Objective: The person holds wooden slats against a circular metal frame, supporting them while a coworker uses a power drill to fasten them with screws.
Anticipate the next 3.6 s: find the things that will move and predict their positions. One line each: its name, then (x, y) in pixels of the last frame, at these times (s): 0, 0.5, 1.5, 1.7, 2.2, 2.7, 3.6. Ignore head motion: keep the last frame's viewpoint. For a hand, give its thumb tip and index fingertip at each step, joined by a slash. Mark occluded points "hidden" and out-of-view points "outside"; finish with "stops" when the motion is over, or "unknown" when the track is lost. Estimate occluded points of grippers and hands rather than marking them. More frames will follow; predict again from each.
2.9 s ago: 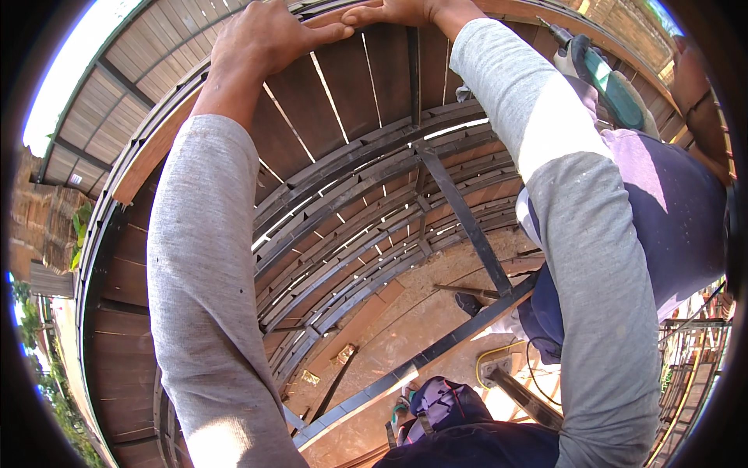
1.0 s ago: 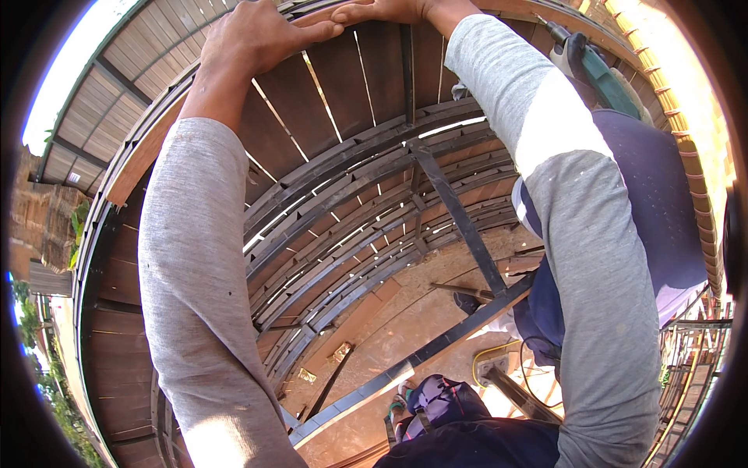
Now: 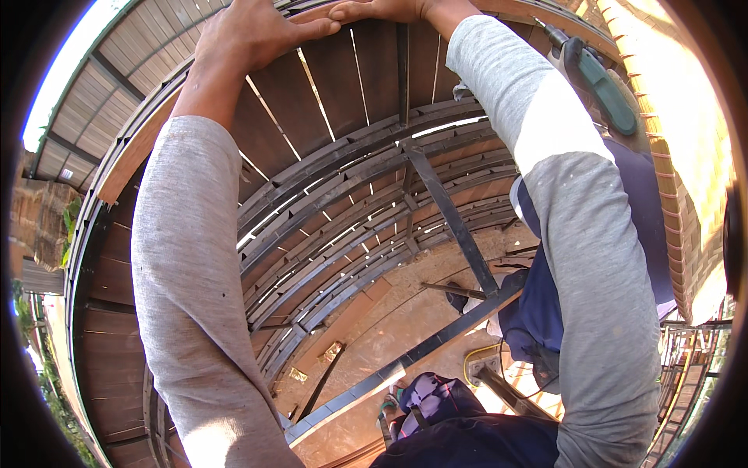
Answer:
left hand: (328, 28)/(256, 32) (329, 28)/(257, 32) (337, 23)/(288, 10) (336, 22)/(288, 5) (335, 32)/(263, 23) (333, 34)/(264, 30) (314, 29)/(247, 10)
right hand: (333, 16)/outside (334, 15)/outside (337, 14)/outside (338, 14)/outside (335, 15)/outside (334, 19)/outside (321, 30)/outside

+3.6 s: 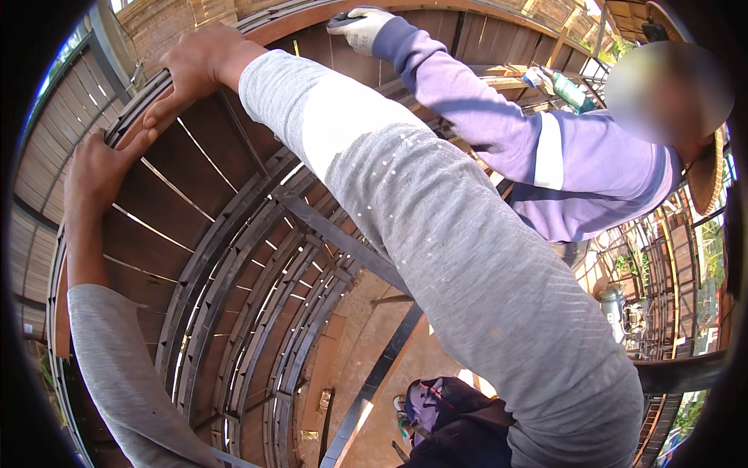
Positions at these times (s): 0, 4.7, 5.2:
long reddish-brown wooden slat: (275, 29) hidden (92, 202)

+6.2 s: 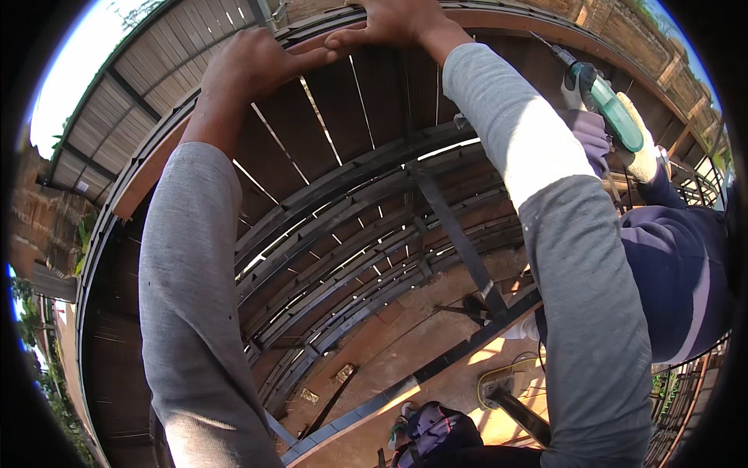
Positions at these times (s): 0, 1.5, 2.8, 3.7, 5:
left hand: (330, 63)/(267, 56) (333, 56)/(273, 55) (326, 58)/(273, 55) (335, 55)/(287, 45) (332, 55)/(283, 47)

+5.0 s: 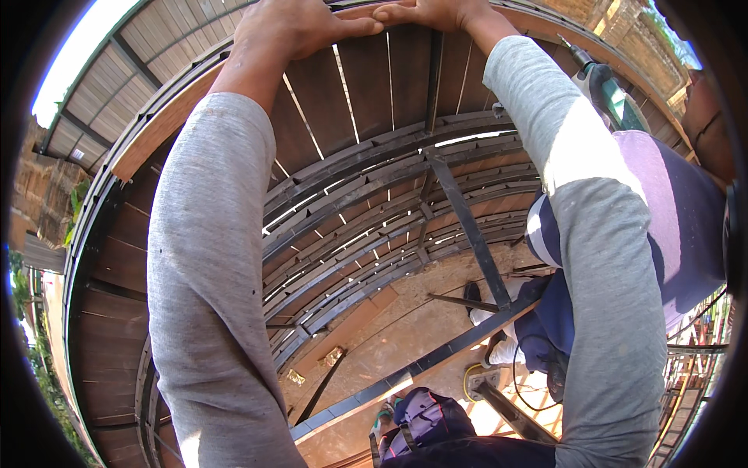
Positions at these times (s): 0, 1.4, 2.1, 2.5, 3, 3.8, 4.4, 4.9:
long reddish-brown wooden slat: (514, 19) outside outside outside outside (520, 8) (537, 23) (530, 24)
left hand: (377, 26)/(321, 12) (359, 70)/(294, 13) (355, 18)/(295, 14) (351, 12)/(297, 11) (354, 55)/(300, 19) (356, 66)/(309, 20) (358, 68)/(311, 21) (324, 66)/(317, 33)
right hand: (374, 15)/outside (376, 36)/outside (398, 9)/outside (403, 9)/outside (380, 22)/outside (381, 12)/outside (381, 12)/(407, 1) (385, 55)/(405, 9)

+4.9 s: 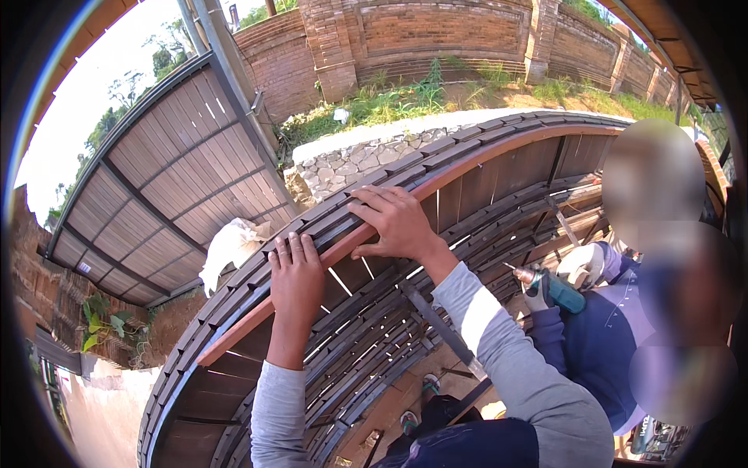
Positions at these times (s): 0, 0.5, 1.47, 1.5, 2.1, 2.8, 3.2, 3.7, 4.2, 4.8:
long reddish-brown wooden slat: (450, 174) (443, 185) (459, 173) (456, 176) (396, 195) (386, 204) (423, 178) (417, 180) (441, 172) (415, 187)
left hand: (313, 263)/(300, 235) (318, 283)/(309, 255) (322, 268)/(291, 227) (319, 267)/(288, 224) (313, 247)/(295, 217) (332, 260)/(306, 207) (312, 253)/(294, 211) (313, 258)/(290, 210) (319, 264)/(292, 213) (334, 263)/(280, 223)
right hand: (352, 253)/(355, 204) (371, 246)/(373, 240) (354, 267)/(355, 222) (353, 271)/(356, 222) (435, 435)/(439, 412) (457, 440)/(461, 417) (422, 420)/(431, 388) (402, 372)/(409, 342) (331, 260)/(324, 196) (338, 252)/(329, 187)

